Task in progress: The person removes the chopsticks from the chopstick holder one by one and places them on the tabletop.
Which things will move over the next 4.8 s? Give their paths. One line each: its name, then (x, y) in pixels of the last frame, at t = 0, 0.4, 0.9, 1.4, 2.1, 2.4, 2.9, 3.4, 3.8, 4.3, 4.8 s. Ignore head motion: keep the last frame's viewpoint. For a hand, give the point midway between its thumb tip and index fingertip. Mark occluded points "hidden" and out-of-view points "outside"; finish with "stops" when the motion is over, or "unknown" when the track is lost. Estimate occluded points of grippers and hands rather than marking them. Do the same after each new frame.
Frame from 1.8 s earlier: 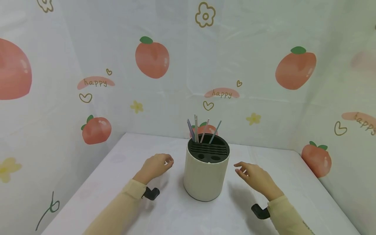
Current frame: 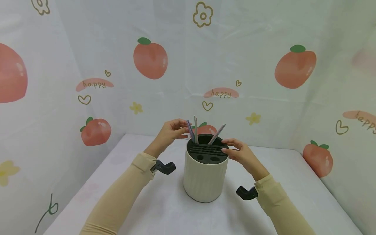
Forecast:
light blue chopstick: (192, 132) (191, 132) (185, 115) (160, 124) (170, 185) (170, 189) stops
left hand: (187, 128) (187, 129) (177, 99) (156, 94) (172, 161) (172, 166) (173, 169) (173, 169) (175, 140) (184, 131) (189, 138)

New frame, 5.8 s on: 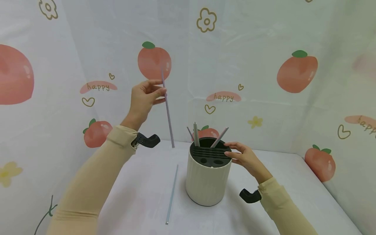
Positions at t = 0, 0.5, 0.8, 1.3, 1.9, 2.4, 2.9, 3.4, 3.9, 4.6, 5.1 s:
purple chopstick: (167, 108) (160, 177) (159, 188) (160, 191) stops
purple chopstick: (191, 135) (191, 135) (191, 135) (191, 135) (191, 135) (191, 135) (191, 135) (192, 135) (192, 132) (161, 123) (154, 179)
left hand: (164, 87) (163, 152) (163, 169) (164, 174) (164, 175) (164, 161) (179, 129) (190, 137) (191, 133) (155, 104) (156, 158)

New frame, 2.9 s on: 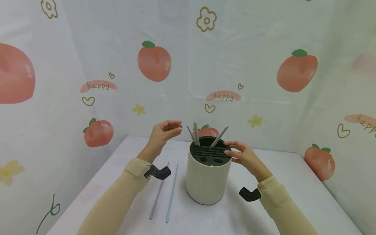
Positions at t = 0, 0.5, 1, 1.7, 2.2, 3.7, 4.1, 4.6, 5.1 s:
purple chopstick: (191, 134) (192, 134) (192, 131) (161, 122) (154, 178) (154, 190) stops
left hand: (179, 128) (190, 136) (191, 132) (155, 103) (156, 157) (159, 172) (164, 155) (185, 129) (194, 135)

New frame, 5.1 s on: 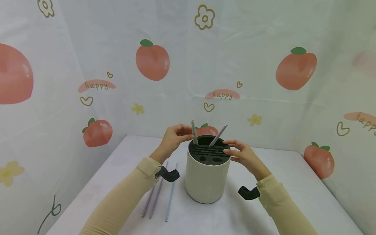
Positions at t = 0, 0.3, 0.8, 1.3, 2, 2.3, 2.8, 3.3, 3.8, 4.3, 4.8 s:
light green chopstick: (194, 133) (194, 133) (194, 124) (166, 101) (144, 180) (144, 186) (147, 188) stops
left hand: (192, 134) (192, 135) (191, 122) (161, 83) (150, 152) (151, 165) (153, 171) (153, 172) (153, 171) (162, 141) (186, 130)

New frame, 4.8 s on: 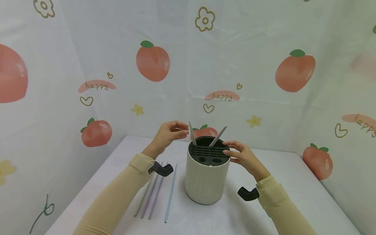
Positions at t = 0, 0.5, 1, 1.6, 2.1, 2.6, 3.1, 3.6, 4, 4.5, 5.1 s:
pink chopstick: (193, 133) (193, 133) (192, 130) (162, 100) (140, 162) (138, 183) stops
left hand: (186, 131) (190, 136) (192, 132) (154, 82) (142, 139) (144, 165) (145, 169) (145, 170) (144, 166) (163, 134) (187, 136)

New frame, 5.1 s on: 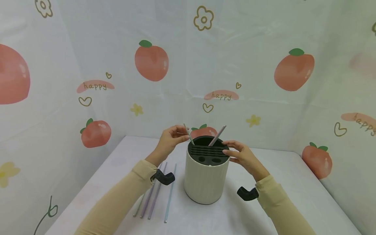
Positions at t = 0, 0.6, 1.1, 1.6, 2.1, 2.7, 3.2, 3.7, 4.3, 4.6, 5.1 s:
light green chopstick: (189, 134) (189, 134) (189, 134) (179, 110) (148, 143) (140, 184) (141, 186) stops
left hand: (186, 135) (189, 139) (189, 139) (173, 99) (147, 119) (145, 165) (147, 170) (148, 172) (148, 172) (149, 164) (179, 130)

